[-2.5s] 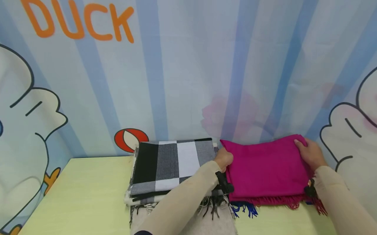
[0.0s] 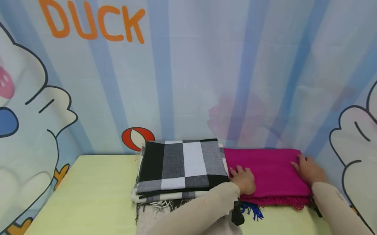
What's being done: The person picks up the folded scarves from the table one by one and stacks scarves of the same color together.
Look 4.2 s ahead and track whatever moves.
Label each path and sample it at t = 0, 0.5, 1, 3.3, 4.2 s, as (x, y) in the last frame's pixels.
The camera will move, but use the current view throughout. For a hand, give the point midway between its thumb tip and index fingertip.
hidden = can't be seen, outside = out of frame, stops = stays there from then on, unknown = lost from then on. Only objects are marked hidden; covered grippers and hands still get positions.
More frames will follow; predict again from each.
right hand: (288, 156) (290, 156) (297, 164) (291, 208) (245, 207)

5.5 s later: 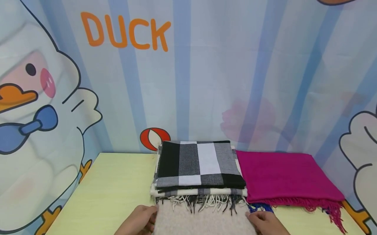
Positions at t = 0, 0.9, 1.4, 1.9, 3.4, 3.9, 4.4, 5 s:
left hand: (160, 206) (167, 203) (171, 201) (171, 205) (173, 212) (172, 214) (172, 210) (174, 205)
right hand: (241, 209) (238, 208) (237, 212) (243, 217) (234, 221) unknown

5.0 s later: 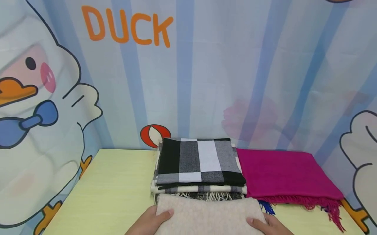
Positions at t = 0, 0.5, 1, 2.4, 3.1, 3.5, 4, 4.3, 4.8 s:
fuzzy beige scarf: (210, 221) (211, 218) (217, 214) (236, 206) (243, 203) (252, 201) (259, 196) (264, 194) (269, 191)
left hand: (174, 202) (175, 197) (181, 192) (198, 173) (206, 169) (212, 165) (219, 162) (224, 160) (228, 159)
right hand: (241, 211) (244, 205) (248, 201) unknown

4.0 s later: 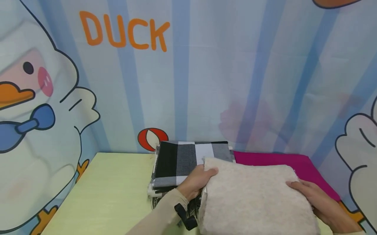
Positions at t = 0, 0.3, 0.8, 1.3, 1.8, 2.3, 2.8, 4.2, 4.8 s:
fuzzy beige scarf: (256, 199) (261, 196) (266, 193) (271, 190) (275, 187) (276, 185) (279, 182) (282, 172) (282, 171)
left hand: (217, 165) (221, 163) (226, 162) (229, 159) (234, 158) (235, 155) (233, 152) (239, 150) (240, 155)
right hand: (280, 176) (282, 175) (284, 173) (289, 171) (292, 167) (296, 163) (297, 160) (304, 153) unknown

